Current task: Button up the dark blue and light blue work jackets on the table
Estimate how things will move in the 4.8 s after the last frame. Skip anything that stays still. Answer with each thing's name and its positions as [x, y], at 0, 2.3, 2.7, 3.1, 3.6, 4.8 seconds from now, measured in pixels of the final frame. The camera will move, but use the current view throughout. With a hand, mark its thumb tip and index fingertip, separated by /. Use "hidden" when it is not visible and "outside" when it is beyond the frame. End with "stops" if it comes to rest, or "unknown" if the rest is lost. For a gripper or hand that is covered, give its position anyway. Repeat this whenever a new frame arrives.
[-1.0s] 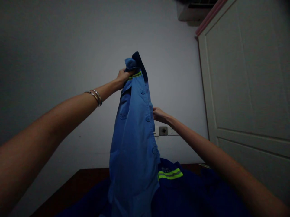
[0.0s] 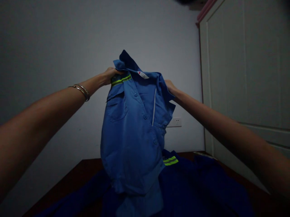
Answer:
light blue work jacket: [136, 133] [154, 189] [156, 198] [164, 209] outside [159, 207]
left hand: [126, 74]/[126, 72] [139, 139]/[135, 139] [141, 150]/[141, 146] [159, 155]/[156, 157] [167, 173]/[166, 173] [151, 166]/[150, 169]

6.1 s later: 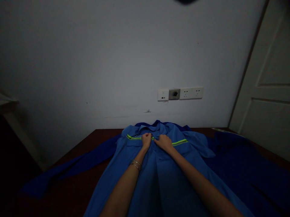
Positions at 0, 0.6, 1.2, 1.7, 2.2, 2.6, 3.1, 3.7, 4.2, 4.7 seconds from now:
left hand: [150, 135]/[152, 137] [152, 138]/[153, 137] [152, 136]/[154, 135] [153, 137]/[153, 135] [154, 138]/[154, 137] stops
right hand: [155, 139]/[160, 140] [159, 138]/[155, 137] [158, 137]/[157, 134] [161, 139]/[158, 138] [160, 137]/[158, 134] [160, 137]/[158, 134] [161, 137]/[158, 134] [160, 137]/[157, 135] [160, 136]/[157, 135] [160, 139]/[158, 138]

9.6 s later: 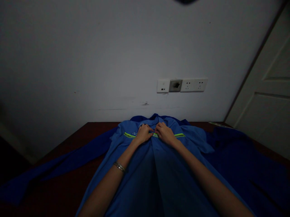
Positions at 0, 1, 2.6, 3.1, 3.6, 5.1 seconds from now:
left hand: [153, 134]/[154, 132] [153, 134]/[154, 132] [155, 133]/[156, 132] [155, 133]/[156, 133] [156, 134]/[155, 132] [138, 129]/[139, 131]
right hand: [156, 132]/[156, 131] [156, 132]/[151, 128] [158, 131]/[155, 124] [158, 131]/[156, 124] [158, 131]/[155, 125] [141, 147]/[136, 142]

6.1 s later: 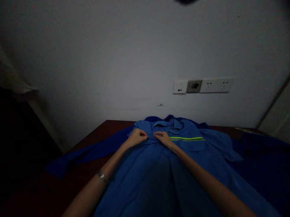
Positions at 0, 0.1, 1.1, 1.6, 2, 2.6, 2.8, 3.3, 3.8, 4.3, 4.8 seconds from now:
left hand: [147, 136]/[147, 138] [147, 139]/[148, 141] [150, 144]/[150, 144] [151, 146]/[149, 143] [150, 145]/[150, 145] [149, 139]/[150, 139] [149, 139]/[150, 140] [149, 139]/[150, 139] [149, 138]/[150, 138] [150, 140]/[151, 139] [147, 137]/[147, 137]

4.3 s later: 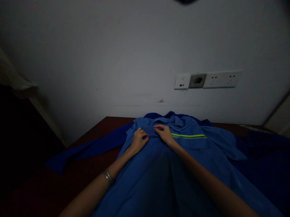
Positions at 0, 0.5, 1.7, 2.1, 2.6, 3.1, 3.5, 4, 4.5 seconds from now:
right hand: [155, 129]/[152, 128] [150, 134]/[148, 131] [152, 135]/[149, 132] [153, 136]/[149, 134] [151, 135]/[150, 135] [151, 136]/[148, 135] [151, 135]/[147, 133] [154, 135]/[148, 128] [154, 135]/[149, 130]

